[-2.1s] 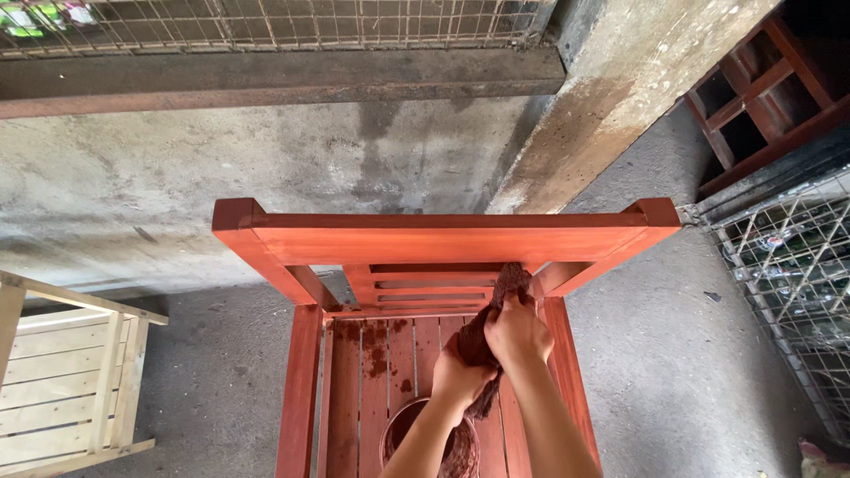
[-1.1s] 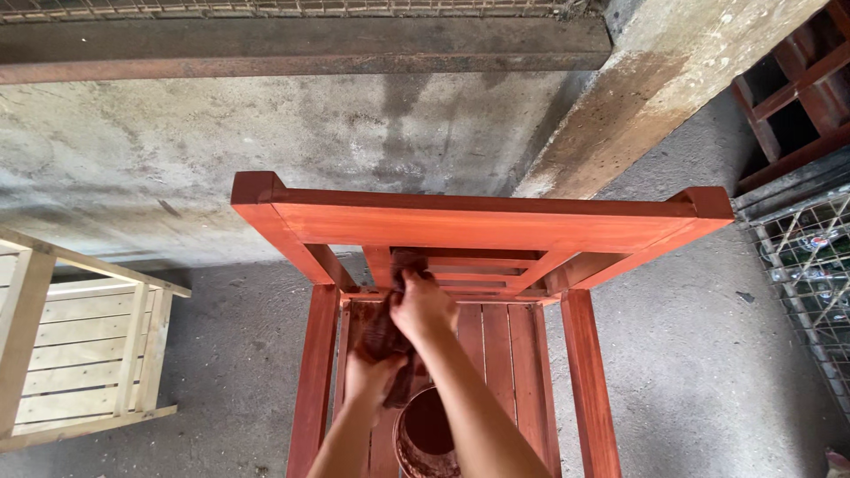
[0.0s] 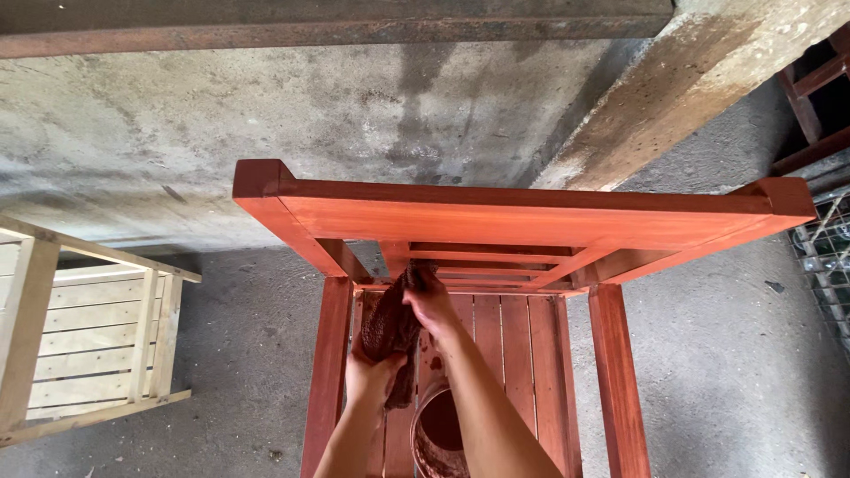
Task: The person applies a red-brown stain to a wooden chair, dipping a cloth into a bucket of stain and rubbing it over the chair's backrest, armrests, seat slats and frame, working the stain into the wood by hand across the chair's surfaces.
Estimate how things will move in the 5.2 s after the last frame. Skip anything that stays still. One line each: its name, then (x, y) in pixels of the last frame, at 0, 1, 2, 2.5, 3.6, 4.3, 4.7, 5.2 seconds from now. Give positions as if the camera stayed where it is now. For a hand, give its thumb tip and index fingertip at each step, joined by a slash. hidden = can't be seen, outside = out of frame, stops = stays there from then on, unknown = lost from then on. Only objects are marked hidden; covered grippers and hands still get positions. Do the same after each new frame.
dark red-brown stained cloth: (392, 325) (504, 331) (429, 334) (508, 334) (482, 328) (494, 330) (502, 326) (405, 332)
left hand: (404, 362)/(385, 333) (514, 368)/(496, 342) (453, 370)/(438, 355) (523, 368)/(501, 336) (490, 361)/(476, 339) (505, 356)/(487, 337) (501, 355)/(484, 334) (421, 351)/(396, 339)
right hand: (405, 295)/(410, 268) (510, 312)/(524, 303) (445, 310)/(446, 287) (526, 316)/(544, 296) (500, 298)/(512, 283) (511, 306)/(520, 302) (513, 317)/(524, 300) (420, 309)/(434, 291)

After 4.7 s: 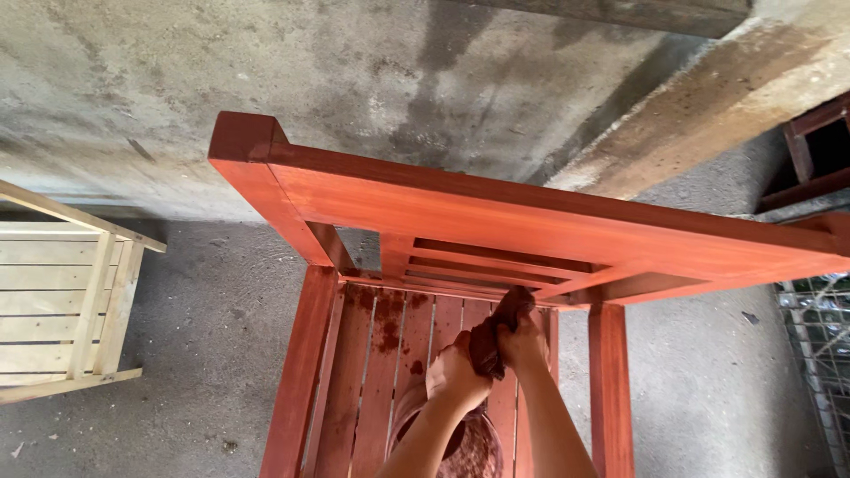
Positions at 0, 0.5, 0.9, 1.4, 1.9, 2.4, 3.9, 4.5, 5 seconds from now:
dark red-brown stained cloth: (491, 337) (388, 333) (388, 320) (382, 325) (444, 334) (458, 333) (492, 345) (418, 333) (428, 324)
left hand: (490, 369)/(473, 344) (405, 356)/(379, 339) (401, 350)/(372, 321) (394, 349)/(367, 327) (448, 360)/(431, 341) (463, 359)/(444, 340) (476, 379)/(469, 358) (418, 361)/(406, 357) (426, 353)/(412, 322)
right hand: (503, 327)/(515, 311) (406, 309)/(422, 291) (405, 303)/(406, 287) (394, 298)/(406, 285) (461, 318)/(470, 309) (473, 316)/(492, 313) (507, 326)/(522, 317) (429, 311)/(438, 301) (440, 313)/(462, 287)

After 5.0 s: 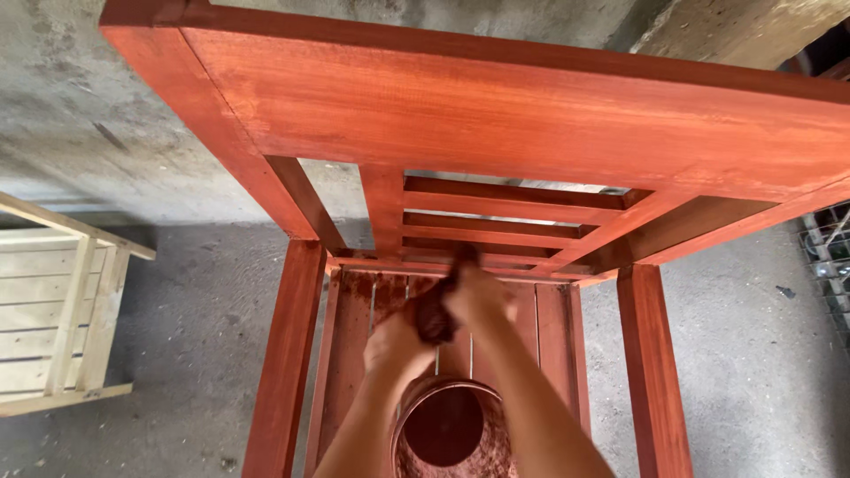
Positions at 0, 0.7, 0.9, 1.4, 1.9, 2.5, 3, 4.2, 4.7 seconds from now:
dark red-brown stained cloth: (436, 308) (526, 320) (513, 337) (486, 328) (471, 319) (495, 321) (490, 313) (421, 282) (382, 303)
left hand: (435, 339)/(417, 307) (493, 371)/(485, 335) (482, 377)/(478, 338) (454, 322)/(435, 306) (411, 326)/(392, 301) (421, 330)/(406, 309) (409, 325)/(391, 303) (388, 326)/(372, 312) (395, 346)/(391, 332)
right hand: (448, 296)/(470, 267) (538, 324)/(544, 301) (518, 313)/(527, 295) (482, 310)/(494, 282) (481, 308)/(492, 293) (493, 303)/(518, 292) (487, 310)/(501, 281) (433, 290)/(416, 253) (382, 298)/(383, 270)

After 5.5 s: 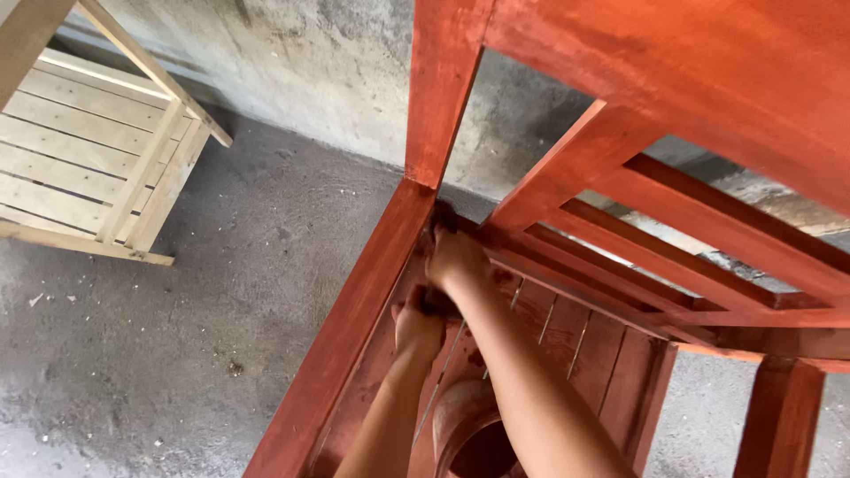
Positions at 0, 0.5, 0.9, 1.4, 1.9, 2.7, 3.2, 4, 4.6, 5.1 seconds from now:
dark red-brown stained cloth: (438, 272) (442, 262) (440, 290) (440, 279) (451, 285) (484, 269) (512, 211) (489, 255) (461, 290) (454, 283)
left hand: (441, 303)/(440, 291) (441, 303)/(441, 292) (432, 309)/(427, 295) (444, 299)/(432, 282) (442, 312)/(432, 290) (489, 312)/(469, 272) (482, 261)/(490, 206) (465, 297)/(464, 251) (455, 317)/(452, 299) (448, 343)/(433, 300)
right hand: (432, 254)/(440, 227) (435, 251)/(458, 223) (434, 257)/(465, 237) (436, 232)/(466, 222) (457, 253)/(480, 249) (490, 239)/(517, 209) (542, 154)/(581, 149) (502, 229)/(535, 196) (465, 249)/(492, 215) (445, 243)/(433, 226)

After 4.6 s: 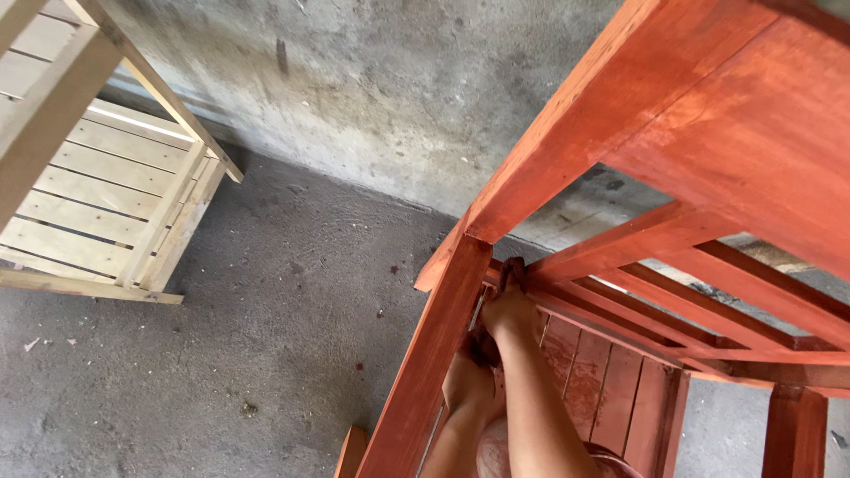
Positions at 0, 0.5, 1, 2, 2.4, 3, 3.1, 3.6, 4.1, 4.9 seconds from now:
dark red-brown stained cloth: (489, 325) (478, 317) (498, 288) (820, 428) (758, 423) (646, 407) (618, 402) (621, 404) (618, 402) (613, 400)
left hand: (485, 351)/(480, 333) (475, 376)/(457, 333) (496, 364)/(473, 322) (648, 397)/(642, 356) (640, 388)/(641, 348) (589, 399)/(589, 363) (601, 399)/(605, 361) (600, 407)/(602, 375) (618, 421)/(625, 387) (597, 430)/(574, 377)
right hand: (491, 286)/(514, 254) (469, 279)/(455, 263) (502, 284)/(505, 253) (807, 427)/(838, 382) (754, 415)/(756, 376) (641, 394)/(650, 377) (613, 389)/(624, 377) (626, 400)/(651, 393) (623, 393)/(653, 387) (612, 396)/(639, 389)

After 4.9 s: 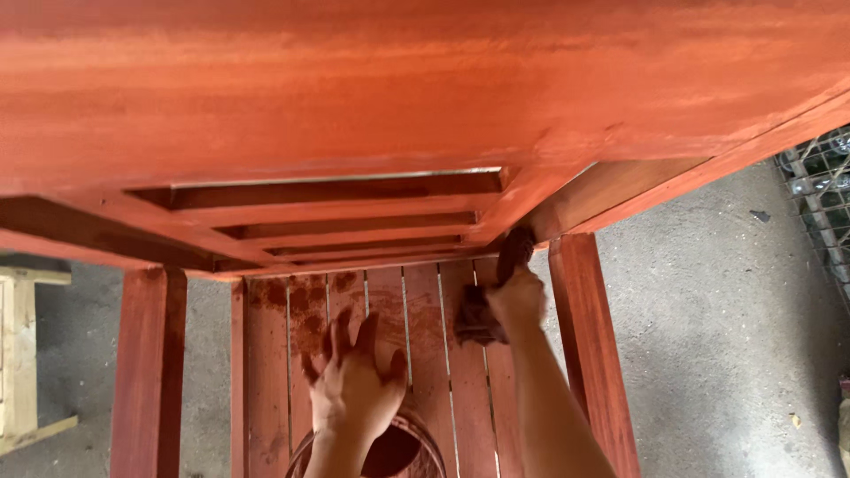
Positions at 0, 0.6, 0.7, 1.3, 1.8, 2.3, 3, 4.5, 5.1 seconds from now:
dark red-brown stained cloth: (489, 295) (494, 290) (482, 296) (436, 281) (467, 297) (484, 286) (459, 286) (363, 256) (259, 273)
left hand: (399, 355)/(372, 313) (398, 338)/(351, 279) (399, 338)/(351, 278) (395, 343)/(349, 280) (397, 354)/(349, 284) (393, 350)/(351, 282) (381, 343)/(341, 289) (315, 352)/(309, 329) (325, 371)/(311, 360)
right hand: (484, 291)/(510, 271) (486, 279)/(513, 264) (479, 288)/(506, 265) (420, 282)/(431, 264) (470, 268)/(470, 254) (507, 260)/(532, 253) (469, 290)/(478, 260) (374, 229)/(369, 238) (251, 263)/(249, 273)

